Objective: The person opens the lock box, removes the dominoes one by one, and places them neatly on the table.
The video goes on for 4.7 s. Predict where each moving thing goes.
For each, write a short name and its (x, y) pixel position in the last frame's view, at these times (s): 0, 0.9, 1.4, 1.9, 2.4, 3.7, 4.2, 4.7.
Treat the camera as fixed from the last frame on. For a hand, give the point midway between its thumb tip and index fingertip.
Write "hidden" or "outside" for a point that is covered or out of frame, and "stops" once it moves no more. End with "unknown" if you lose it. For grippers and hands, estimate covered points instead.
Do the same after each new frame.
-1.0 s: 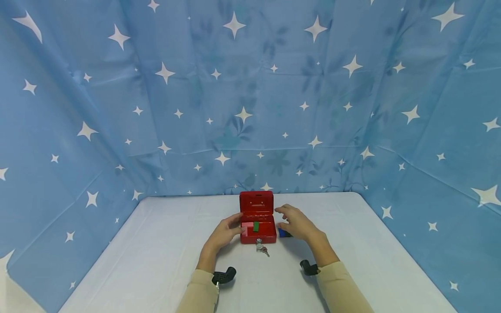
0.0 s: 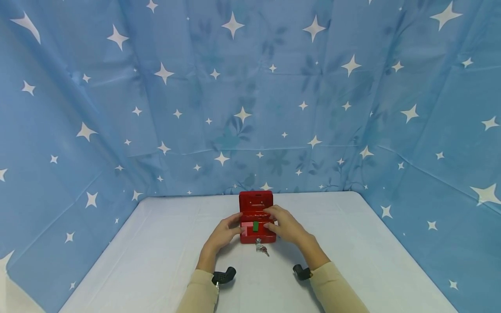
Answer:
right hand: (267, 220) (264, 224) (263, 224) (262, 224) (260, 223) (257, 225) stops

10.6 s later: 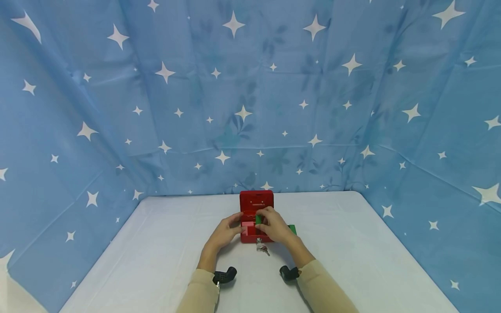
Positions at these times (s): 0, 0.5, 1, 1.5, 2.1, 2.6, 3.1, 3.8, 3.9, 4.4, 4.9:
green domino: (258, 220) (259, 219) (260, 217) (262, 216) (265, 215) (268, 215) (271, 214) (274, 214) (275, 214) (277, 215) (280, 218)
right hand: (260, 221) (260, 220) (261, 217) (263, 215) (267, 215) (269, 215) (272, 214) (276, 215) (276, 215) (279, 216) (282, 218)

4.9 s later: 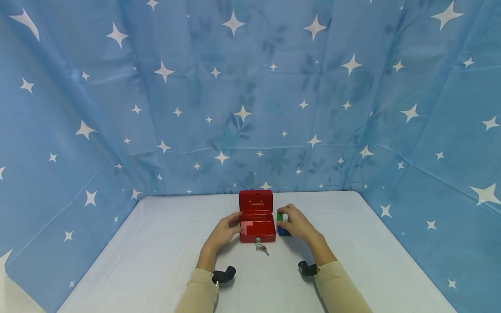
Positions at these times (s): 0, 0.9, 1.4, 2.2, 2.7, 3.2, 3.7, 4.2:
green domino: (279, 217) (283, 219) (286, 220) (288, 222) (290, 223) (291, 223) stops
right hand: (281, 218) (285, 220) (288, 221) (290, 224) (292, 224) (293, 225) stops

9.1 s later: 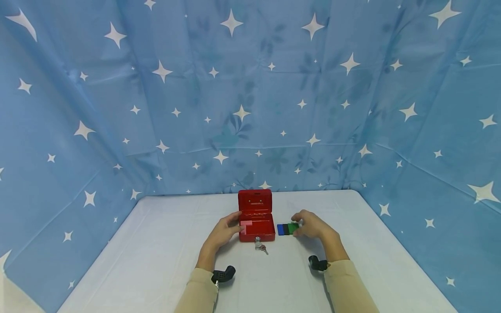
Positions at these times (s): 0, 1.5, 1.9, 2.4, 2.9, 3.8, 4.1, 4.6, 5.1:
right hand: (296, 228) (279, 219) (276, 219) (272, 220) (268, 222) (261, 226) (259, 226) stops

